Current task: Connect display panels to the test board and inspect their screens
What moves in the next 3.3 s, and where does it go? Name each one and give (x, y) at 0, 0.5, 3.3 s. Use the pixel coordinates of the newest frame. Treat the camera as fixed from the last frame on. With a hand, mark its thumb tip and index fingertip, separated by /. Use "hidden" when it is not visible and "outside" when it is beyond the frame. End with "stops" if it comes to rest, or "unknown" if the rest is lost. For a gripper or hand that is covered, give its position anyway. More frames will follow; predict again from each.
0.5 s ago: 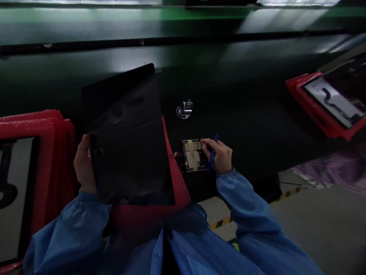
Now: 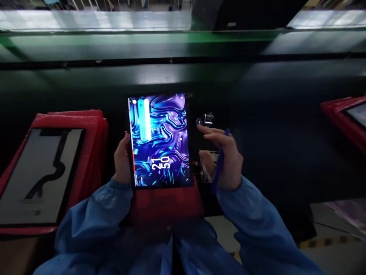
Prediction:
black glossy display panel: (161, 141) (165, 144) (176, 156)
left hand: (129, 132)/(139, 130) (136, 133)/(148, 131) (146, 139)/(151, 143)
right hand: (198, 149)/(203, 137) (161, 164)/(161, 148) (184, 90)/(181, 87)

